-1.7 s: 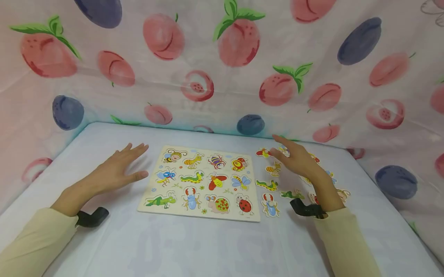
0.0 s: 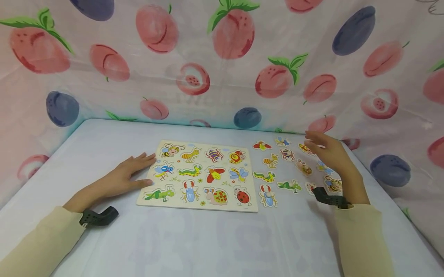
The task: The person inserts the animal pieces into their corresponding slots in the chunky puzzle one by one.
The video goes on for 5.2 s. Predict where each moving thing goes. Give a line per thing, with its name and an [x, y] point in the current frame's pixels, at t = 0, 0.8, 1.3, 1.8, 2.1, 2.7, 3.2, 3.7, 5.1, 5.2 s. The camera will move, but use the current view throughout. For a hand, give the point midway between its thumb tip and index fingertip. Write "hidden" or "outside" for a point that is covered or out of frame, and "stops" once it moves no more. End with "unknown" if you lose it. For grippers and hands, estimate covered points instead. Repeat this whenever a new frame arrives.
bee puzzle piece: [332, 185] [332, 185] [332, 185] [332, 185] [332, 185] [333, 184] [333, 184] [333, 184] [323, 164] [320, 161]
right hand: [305, 138] [320, 147] [325, 163] [326, 173] [329, 177] [333, 186] [333, 184] [332, 183] [324, 164] [321, 161]

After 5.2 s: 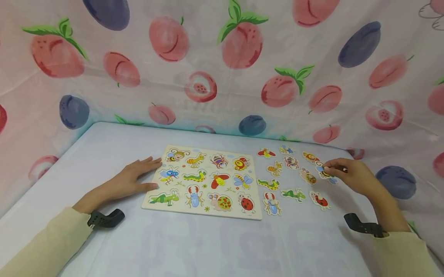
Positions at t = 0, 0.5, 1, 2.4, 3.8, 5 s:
bee puzzle piece: [324, 170] [302, 158] [282, 151] [234, 145] [190, 149] [173, 156]
right hand: [325, 170] [301, 157] [283, 150] [236, 143] [191, 147] [175, 154]

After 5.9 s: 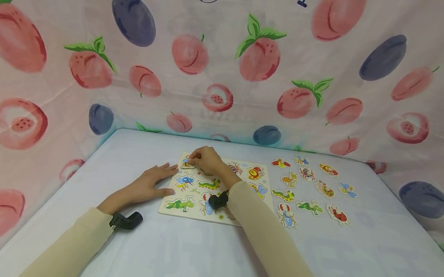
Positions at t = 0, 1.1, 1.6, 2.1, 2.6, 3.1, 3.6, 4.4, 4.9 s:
right hand: [190, 161] [191, 161] [191, 161] [190, 161] [191, 162] [194, 162] [208, 155] [242, 158] [271, 163]

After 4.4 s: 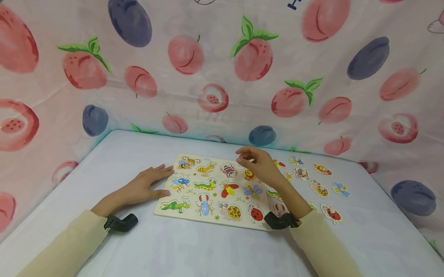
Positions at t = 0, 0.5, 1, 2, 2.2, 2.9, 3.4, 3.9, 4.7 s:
orange ant puzzle piece: [288, 177] [288, 177] [288, 177] [288, 177] [288, 177] [284, 181] [285, 181] [285, 180] [273, 169]
right hand: [237, 158] [266, 162] [282, 166] [287, 176] [285, 178] [284, 177] [284, 177] [285, 176] [272, 167]

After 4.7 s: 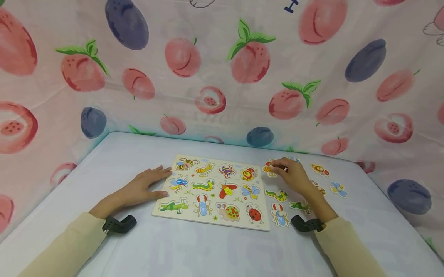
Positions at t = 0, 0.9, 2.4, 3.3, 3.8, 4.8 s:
orange ant puzzle piece: [270, 169] [244, 160] [210, 159] [203, 168] stops
right hand: [270, 167] [245, 157] [211, 156] [204, 165] stops

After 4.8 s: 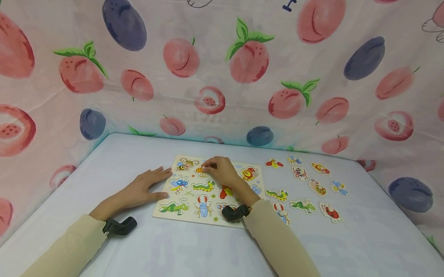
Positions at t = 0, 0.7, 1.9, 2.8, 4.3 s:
right hand: [203, 168] [203, 168] [203, 169] [215, 153] [278, 151]

